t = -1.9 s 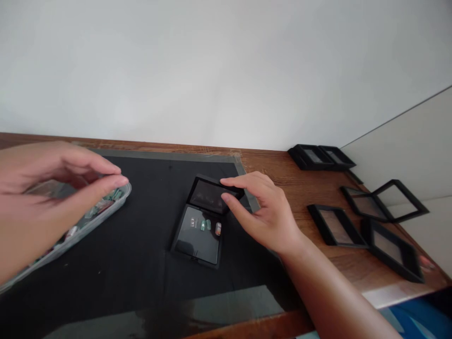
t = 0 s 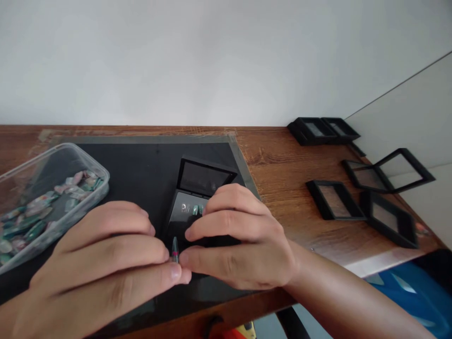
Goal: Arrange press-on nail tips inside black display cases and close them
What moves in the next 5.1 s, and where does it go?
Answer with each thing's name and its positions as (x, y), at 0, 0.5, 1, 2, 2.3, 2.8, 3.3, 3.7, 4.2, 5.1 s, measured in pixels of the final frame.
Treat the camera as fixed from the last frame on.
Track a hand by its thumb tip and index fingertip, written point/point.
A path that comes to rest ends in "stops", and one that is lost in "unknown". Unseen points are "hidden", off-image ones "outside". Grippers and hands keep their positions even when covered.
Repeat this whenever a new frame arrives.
pointed teal and magenta nail tip: (174, 250) (177, 249) hidden hidden hidden hidden hidden hidden (181, 237) (177, 217)
left hand: (154, 264)/(178, 271) (158, 267)/(177, 272) (162, 254)/(176, 259) (169, 223)/(177, 230) (166, 239)/(179, 232) (153, 246)/(180, 241) (181, 240)/(180, 227) (183, 232)/(183, 237) (185, 233)/(181, 225) (183, 220)/(174, 213)
right hand: (186, 251)/(178, 257) (174, 270)/(175, 233) (180, 237)/(176, 236) (191, 228)/(191, 229) (189, 228)/(191, 231) (187, 225)/(193, 226) (185, 235)/(197, 238) (178, 235)/(193, 247) (181, 211)/(196, 218) (212, 221)/(214, 211)

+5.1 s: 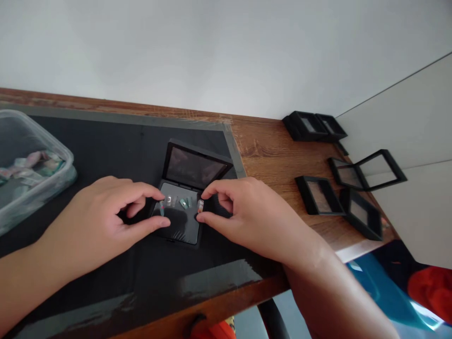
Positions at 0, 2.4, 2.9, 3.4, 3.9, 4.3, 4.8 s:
pointed teal and magenta nail tip: (162, 209) (161, 218) (161, 218) hidden hidden hidden hidden
long gray-green glitter nail tip: hidden hidden hidden hidden (178, 225) (176, 230) (175, 236)
right hand: (201, 213)/(204, 202) (189, 200)/(193, 201) (191, 200)/(194, 201) (174, 234)/(181, 217) (171, 235)/(164, 222) (179, 228)/(168, 223) (183, 228)/(166, 230)

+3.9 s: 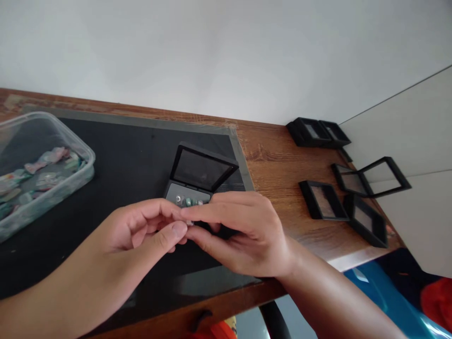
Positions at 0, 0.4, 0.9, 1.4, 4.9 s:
long gray-green glitter nail tip: (189, 222) (188, 227) (186, 232) (187, 238) (178, 217)
left hand: (193, 221)/(191, 234) (187, 219)/(188, 233) (190, 226)/(177, 252) (189, 231)/(180, 258) unknown
right hand: (183, 231)/(177, 218) (191, 225)/(183, 219) (194, 225)/(180, 226) (195, 236)/(174, 240) (199, 202)/(193, 200)

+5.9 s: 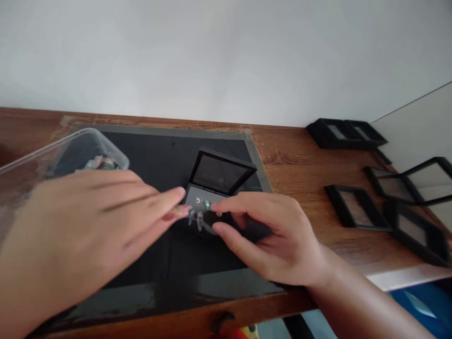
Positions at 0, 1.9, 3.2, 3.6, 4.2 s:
long pink and gold nail tip: (179, 212) (212, 228) (208, 226) stops
right hand: (216, 220)/(210, 212) (209, 246)/(205, 213) (240, 212)/(215, 219) (243, 208)/(221, 218) (204, 259)/(199, 227)

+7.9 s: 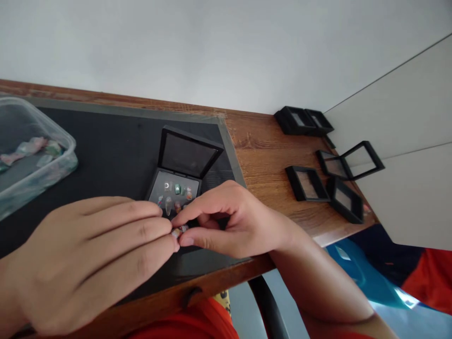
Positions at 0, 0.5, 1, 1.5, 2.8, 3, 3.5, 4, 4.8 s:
small silvery jeweled nail tip: (183, 229) (179, 222) (185, 211) stops
pale pink decorated nail tip: (176, 233) (185, 214) (194, 196) (193, 203) (190, 209) (195, 216) (190, 212) stops
left hand: (133, 253)/(171, 240) (149, 227)/(174, 229) (162, 212)/(169, 207) (164, 213)/(163, 205) (164, 213)/(161, 201) (164, 213)/(160, 201) (161, 208)/(162, 200) stops
right hand: (176, 250)/(170, 236) (176, 234)/(190, 230) (194, 204)/(205, 207) (197, 202)/(187, 204) (199, 205)/(194, 216) (201, 211)/(197, 222) (196, 207)/(191, 217) (195, 217)/(190, 209) (188, 218)/(182, 211)

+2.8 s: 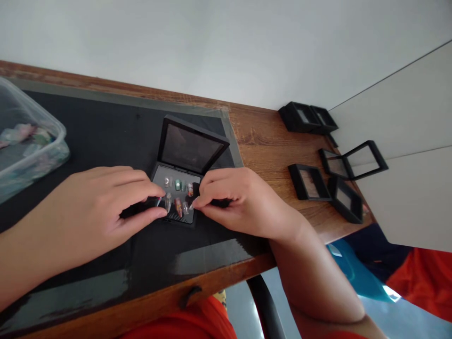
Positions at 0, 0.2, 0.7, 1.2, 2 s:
right hand: (201, 202)/(195, 213) (203, 208)/(198, 220) (198, 204)/(192, 215) (196, 215)/(191, 206) (189, 215)/(182, 208)

